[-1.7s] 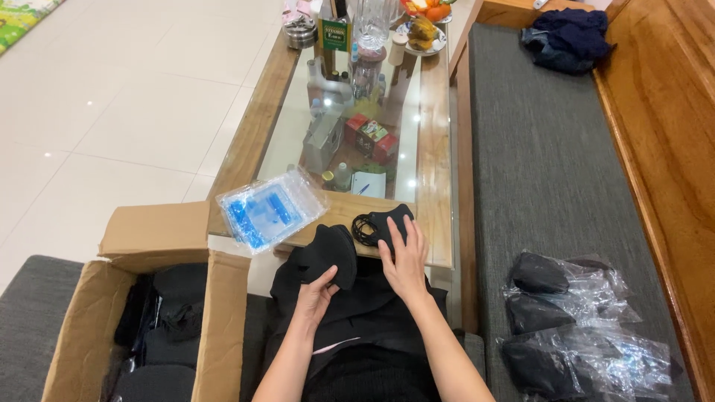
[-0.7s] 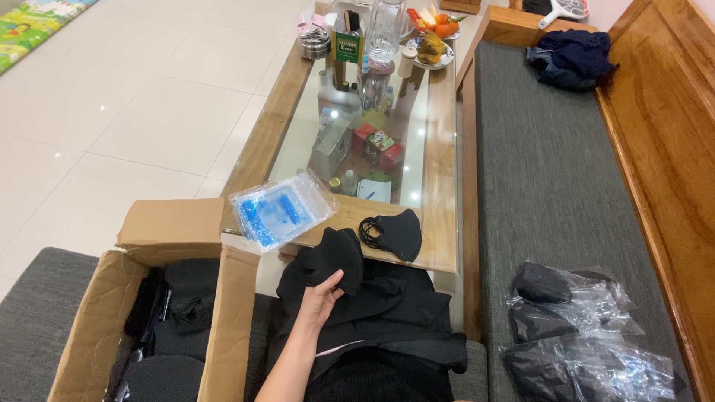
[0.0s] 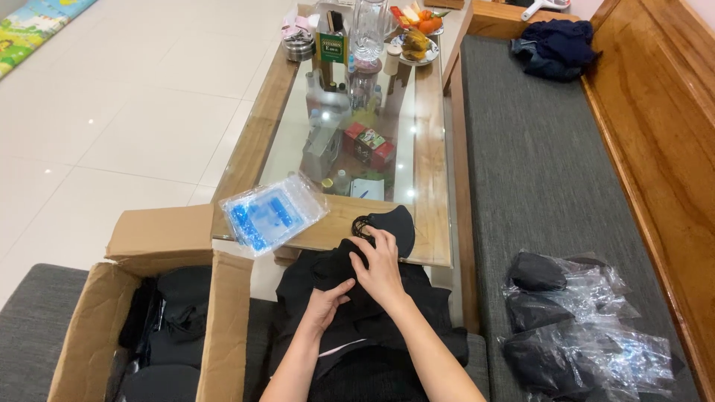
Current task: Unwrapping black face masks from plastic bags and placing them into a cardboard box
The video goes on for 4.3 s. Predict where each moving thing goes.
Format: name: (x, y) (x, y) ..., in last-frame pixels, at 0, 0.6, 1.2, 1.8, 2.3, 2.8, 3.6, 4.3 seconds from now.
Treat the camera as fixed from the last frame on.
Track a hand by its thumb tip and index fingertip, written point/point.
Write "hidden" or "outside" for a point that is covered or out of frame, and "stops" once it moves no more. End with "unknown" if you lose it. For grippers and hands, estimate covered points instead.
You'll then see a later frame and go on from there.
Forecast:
black face mask: hidden (349, 242) (391, 220) stops
black face mask: hidden hidden hidden hidden hidden hidden (343, 245) (369, 225)
left hand: (356, 282)/(341, 262) (348, 271)/(335, 255) (339, 271)/(326, 256) (340, 274)/(326, 256) (341, 273)/(327, 256) (348, 276)/(333, 259) (343, 274)/(334, 262) (334, 273)/(322, 259)
right hand: (353, 253)/(351, 238) (354, 266)/(353, 261) (405, 238)/(406, 238) (380, 239)/(384, 218) (375, 241)/(379, 224) (343, 252)/(349, 223) (342, 266)/(342, 260) (386, 239)/(388, 237)

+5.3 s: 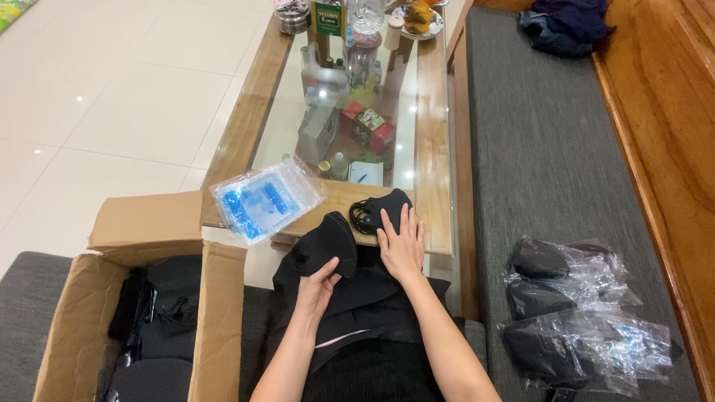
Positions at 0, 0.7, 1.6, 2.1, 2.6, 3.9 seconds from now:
black face mask: hidden hidden hidden (341, 233) (337, 239) (391, 207)
left hand: (336, 261)/(323, 245) (336, 260)/(325, 245) (351, 268)/(340, 256) (341, 262)/(332, 251) (342, 264)/(331, 250) (336, 261)/(328, 259)
right hand: (379, 227)/(382, 209) (366, 237)/(370, 212) (345, 242)/(342, 224) (346, 255)/(347, 249) (359, 242)/(359, 235) (383, 229)/(386, 210)

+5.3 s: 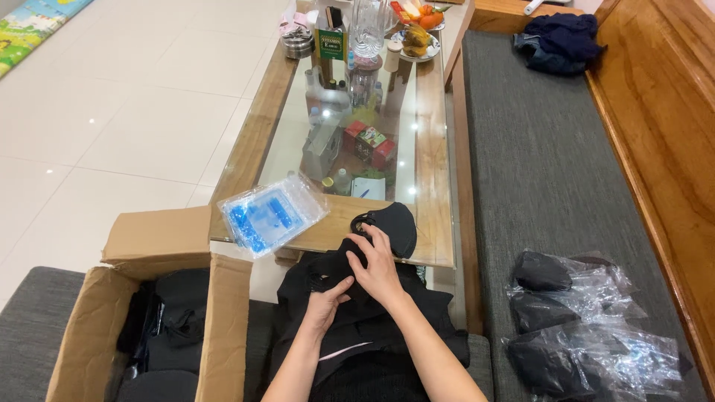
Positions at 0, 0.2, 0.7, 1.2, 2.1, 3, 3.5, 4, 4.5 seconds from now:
black face mask: hidden hidden (345, 246) (347, 249) (395, 220) (396, 217) (398, 223) stops
left hand: (356, 278)/(344, 265) (356, 279)/(345, 266) (348, 274)/(337, 260) (353, 279)/(341, 264) (341, 274)/(327, 259) (341, 275)/(328, 259) (341, 273)/(329, 258) (345, 275)/(332, 260) (361, 279)/(347, 271)
right hand: (350, 252)/(347, 235) (348, 254)/(350, 250) (352, 266)/(352, 262) (359, 259)/(353, 254) (402, 235)/(415, 219) (389, 238)/(393, 223) (389, 238)/(392, 223) (355, 266)/(362, 236) (358, 253)/(356, 236)

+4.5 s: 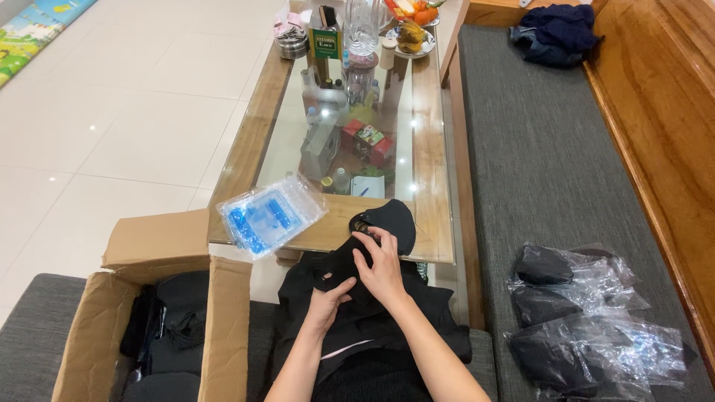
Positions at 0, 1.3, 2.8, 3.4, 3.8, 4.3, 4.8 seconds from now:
black face mask: hidden (357, 227) (390, 226) stops
left hand: (360, 277)/(346, 270) (340, 272)/(329, 260) (343, 272)/(331, 258) (349, 272)/(338, 264) (360, 278)/(345, 277) (349, 271)/(337, 269) (349, 274)/(337, 264)
right hand: (356, 251)/(354, 234) (378, 240)/(380, 234) (387, 234)/(396, 215) (358, 266)/(363, 236) (356, 253)/(355, 233) (353, 264)/(352, 258) (358, 262)/(356, 256)

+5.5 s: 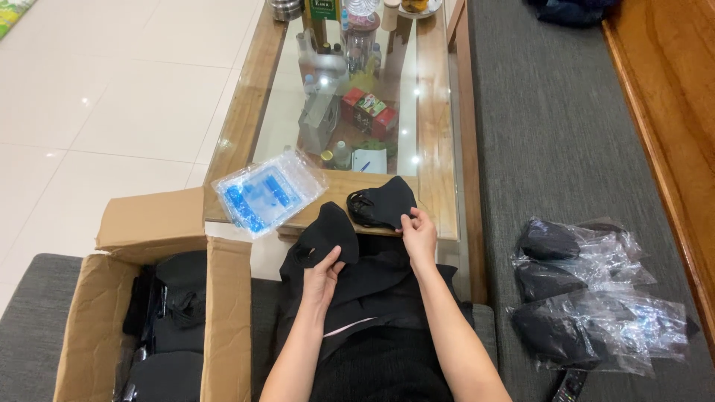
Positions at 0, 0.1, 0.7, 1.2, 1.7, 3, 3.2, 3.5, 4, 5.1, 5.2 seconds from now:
black face mask: hidden hidden hidden hidden hidden (341, 224) (338, 227) (373, 200) (388, 204) stops
left hand: (339, 247)/(327, 240) (340, 248)/(328, 240) (341, 250)/(330, 242) (340, 247)/(333, 240) (355, 249)/(341, 255) (347, 252)/(336, 238) (348, 251)/(336, 238) (341, 249)/(330, 237) (343, 251)/(329, 237) (350, 251)/(339, 238) (351, 251)/(340, 238)
right hand: (404, 216)/(409, 210) (404, 217)/(412, 209) (386, 220)/(390, 199) (385, 218)/(390, 197) (347, 230)/(347, 206) (348, 246)/(348, 241) (356, 240)/(349, 235) (391, 218)/(391, 214) (402, 219)/(415, 205) (356, 247)/(367, 225) (362, 249)/(368, 226)

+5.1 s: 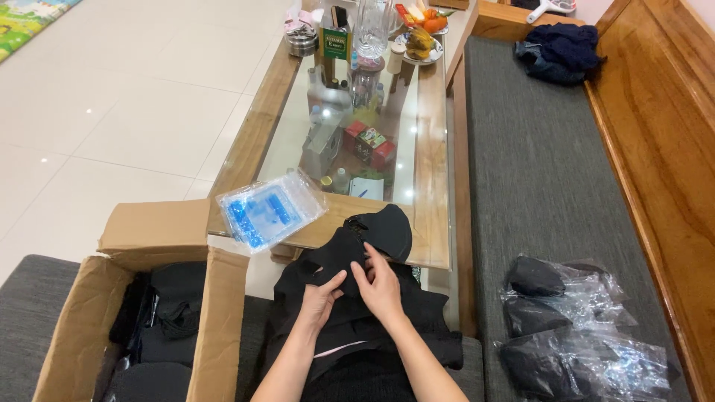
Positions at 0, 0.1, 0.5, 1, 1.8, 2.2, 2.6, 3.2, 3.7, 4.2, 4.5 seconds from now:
black face mask: hidden hidden hidden hidden (341, 253) (372, 226) (384, 229) (385, 227) (392, 228) stops
left hand: (347, 271)/(336, 257) (348, 271)/(338, 258) (353, 274)/(343, 269) (357, 280)/(348, 275) (352, 275)/(339, 268) (336, 268)/(327, 263) (335, 270)/(327, 264) (336, 267)/(330, 264) (353, 273)/(342, 273) (359, 277)/(347, 276) (350, 270)/(340, 270)
right hand: (353, 266)/(365, 245) (359, 268)/(366, 247) (359, 263)/(369, 237) (358, 259)/(359, 255) (362, 260)/(359, 255) (387, 241)/(390, 237) (399, 240)/(408, 234) (398, 240)/(406, 230) (353, 259)/(358, 238) (356, 257)/(359, 246) (352, 262)/(353, 257)

